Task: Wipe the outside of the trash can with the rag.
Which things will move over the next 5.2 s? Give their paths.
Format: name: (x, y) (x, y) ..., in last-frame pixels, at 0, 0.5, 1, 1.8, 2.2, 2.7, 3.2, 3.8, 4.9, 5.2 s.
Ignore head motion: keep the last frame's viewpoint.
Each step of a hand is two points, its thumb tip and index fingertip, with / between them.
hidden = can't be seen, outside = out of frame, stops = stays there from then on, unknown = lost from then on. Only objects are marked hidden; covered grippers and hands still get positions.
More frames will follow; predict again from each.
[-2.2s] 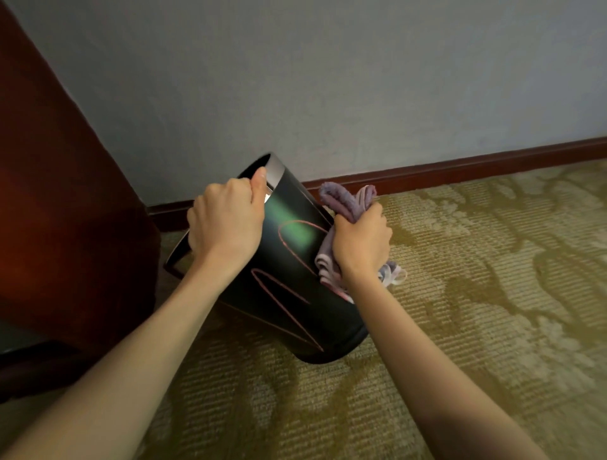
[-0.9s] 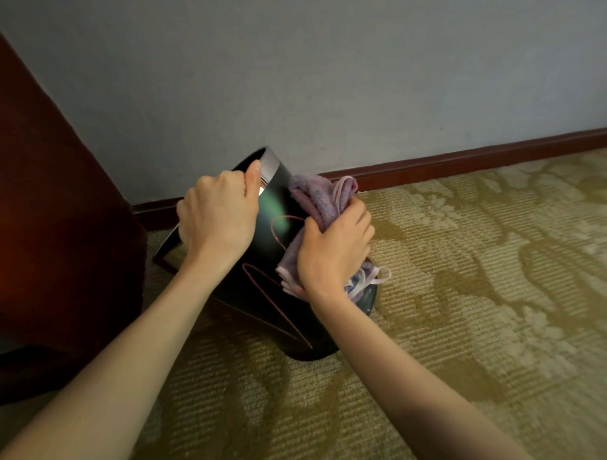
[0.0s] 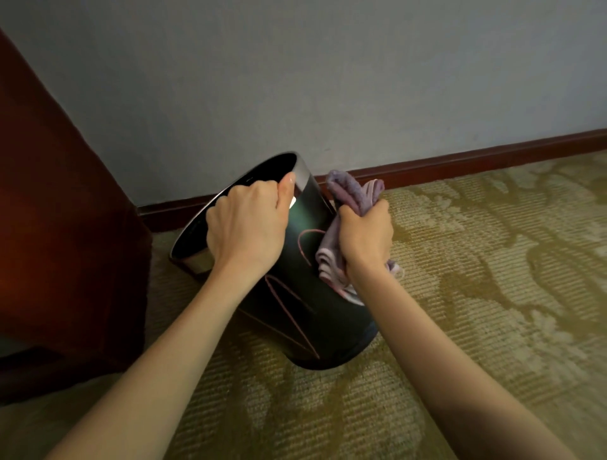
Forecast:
black trash can with silver rim: (285, 266) (282, 263) (282, 266) (285, 266) (282, 265) (282, 268) (268, 267) (273, 266) (338, 287) (353, 296)
purple rag: (346, 233) (333, 228) (330, 215) (333, 201) (326, 203) (330, 204) (357, 255) (321, 220) (424, 323) (451, 329)
left hand: (290, 170)/(272, 214) (291, 169)/(272, 212) (287, 173)/(270, 219) (291, 189)/(272, 234) (291, 172)/(278, 213) (285, 184)/(266, 230) (232, 171)/(218, 222) (262, 169)/(252, 209) (427, 299)/(404, 306) (444, 326)/(425, 329)
right hand: (344, 204)/(365, 204) (334, 191)/(357, 192) (331, 181)/(353, 183) (316, 168)/(335, 166) (327, 172)/(346, 172) (321, 168)/(335, 170) (346, 228)/(363, 222) (305, 196)/(332, 179) (416, 286)/(417, 287) (444, 299)/(447, 296)

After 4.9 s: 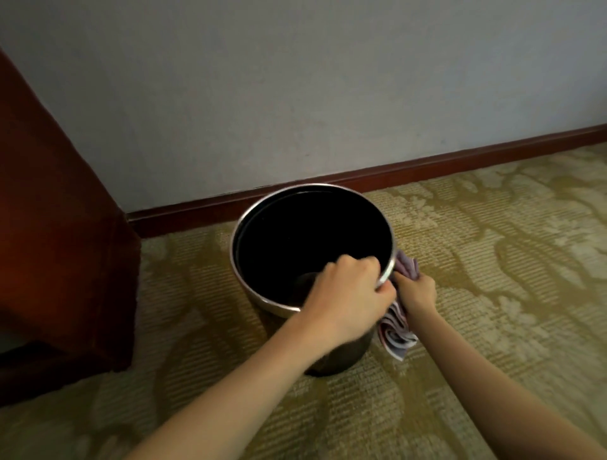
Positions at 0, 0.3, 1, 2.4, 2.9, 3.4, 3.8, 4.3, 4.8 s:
black trash can with silver rim: (313, 270) (327, 277) (329, 280) (261, 263) (261, 253) (267, 254) (265, 251) (262, 256) (259, 255)
purple rag: (399, 308) (424, 313) (411, 317) (357, 263) (331, 271) (350, 252) (327, 261) (335, 247) (316, 243)
left hand: (390, 276)/(371, 283) (406, 299)/(390, 303) (353, 325)/(315, 317) (241, 191)/(211, 220) (248, 172)/(226, 201) (253, 179)/(229, 205) (266, 171)/(241, 196) (270, 189)/(240, 215) (260, 180)/(233, 210)
right hand: (390, 275)/(392, 276) (416, 285)/(419, 283) (402, 281)/(405, 280) (352, 239)/(355, 230) (330, 252)/(351, 240) (339, 221)/(355, 220) (324, 239)/(354, 229) (326, 215)/(343, 213) (308, 221)/(336, 209)

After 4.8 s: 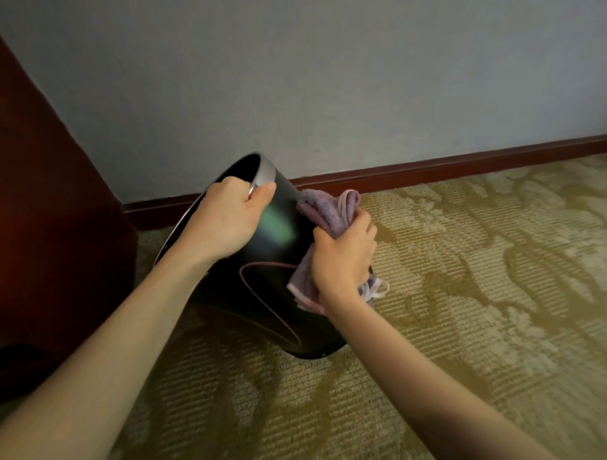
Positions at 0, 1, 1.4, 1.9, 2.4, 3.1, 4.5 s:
black trash can with silver rim: (267, 262) (265, 263) (262, 260) (266, 263) (265, 263) (271, 262) (341, 279)
purple rag: (327, 248) (317, 233) (303, 236) (316, 206) (288, 216) (355, 249) (454, 277)
left hand: (272, 179)/(242, 212) (264, 183)/(234, 222) (263, 182)/(234, 222) (280, 191)/(259, 239) (261, 173)/(254, 209) (256, 173)/(237, 219) (436, 274)/(414, 281)
right hand: (320, 225)/(350, 213) (307, 205)/(333, 196) (300, 201)/(323, 196) (304, 175)/(316, 177) (285, 183)/(312, 173) (351, 221)/(362, 218) (453, 250)/(460, 242)

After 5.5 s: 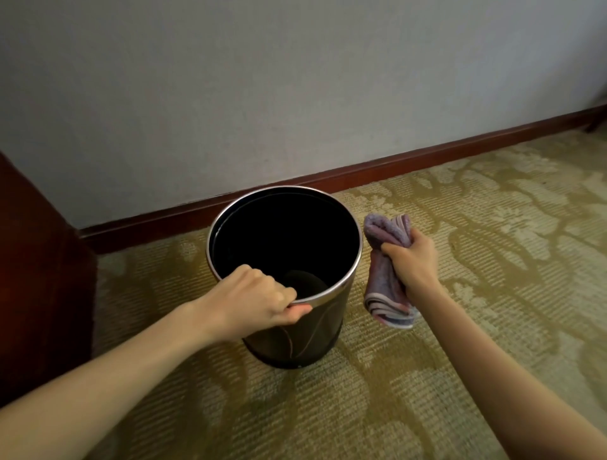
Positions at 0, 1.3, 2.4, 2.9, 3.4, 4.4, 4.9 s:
black trash can with silver rim: (286, 272) (209, 251) (207, 252) (204, 255) (201, 254) (204, 257) (207, 253)
purple rag: (387, 271) (293, 252) (280, 248) (281, 232) (238, 251) (261, 226) (246, 239)
left hand: (310, 305)/(279, 307) (191, 177)/(166, 213) (191, 186)/(177, 230) (182, 196)/(179, 244) (179, 187)/(158, 229) (193, 198)/(178, 243) (206, 185)/(190, 226)
right hand: (380, 246)/(387, 238) (287, 225)/(302, 221) (273, 221)/(292, 215) (269, 205)/(283, 203) (227, 243)/(256, 222) (251, 203)/(269, 194) (241, 218)/(266, 206)

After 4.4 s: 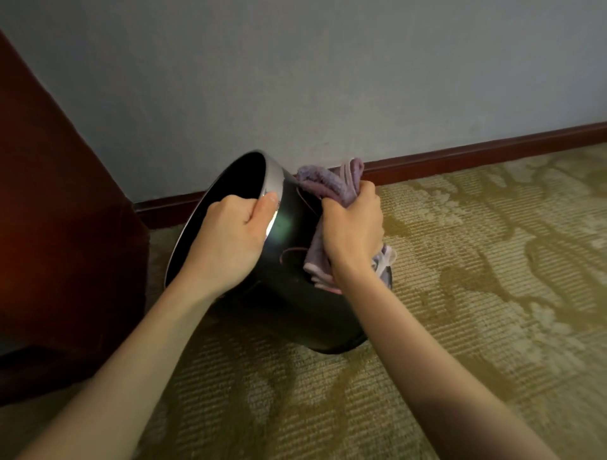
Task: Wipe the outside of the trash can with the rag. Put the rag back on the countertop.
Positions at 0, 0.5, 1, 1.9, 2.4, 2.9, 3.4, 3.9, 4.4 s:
black trash can with silver rim: (280, 258) (283, 253) (284, 252) (297, 248) (309, 243) (294, 244) (309, 260) (352, 295) (374, 299)
purple rag: (336, 224) (323, 239) (321, 185) (279, 230) (278, 281) (355, 230) (389, 279) (439, 300) (508, 273)
left hand: (273, 188)/(251, 239) (288, 174)/(266, 220) (288, 190)/(279, 236) (274, 160)/(279, 171) (299, 147)/(278, 164) (267, 151)/(254, 172) (320, 161)/(292, 198) (422, 280)/(392, 288) (451, 287)/(425, 296)
right hand: (329, 196)/(346, 187) (322, 215)/(348, 202) (298, 166)/(305, 159) (262, 238)/(285, 209) (262, 287)/(265, 264) (356, 204)/(366, 194) (395, 252)/(416, 244) (437, 275)/(440, 265) (507, 250)/(521, 226)

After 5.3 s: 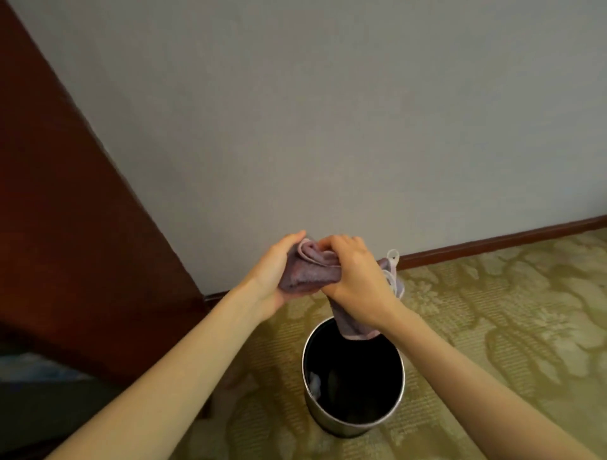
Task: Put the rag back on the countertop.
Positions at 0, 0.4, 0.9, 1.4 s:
purple rag: (332, 281) (302, 35) hidden hidden
left hand: (306, 236)/(322, 253) outside/(277, 9) unknown
right hand: (322, 281)/(316, 253) (287, 55)/outside unknown

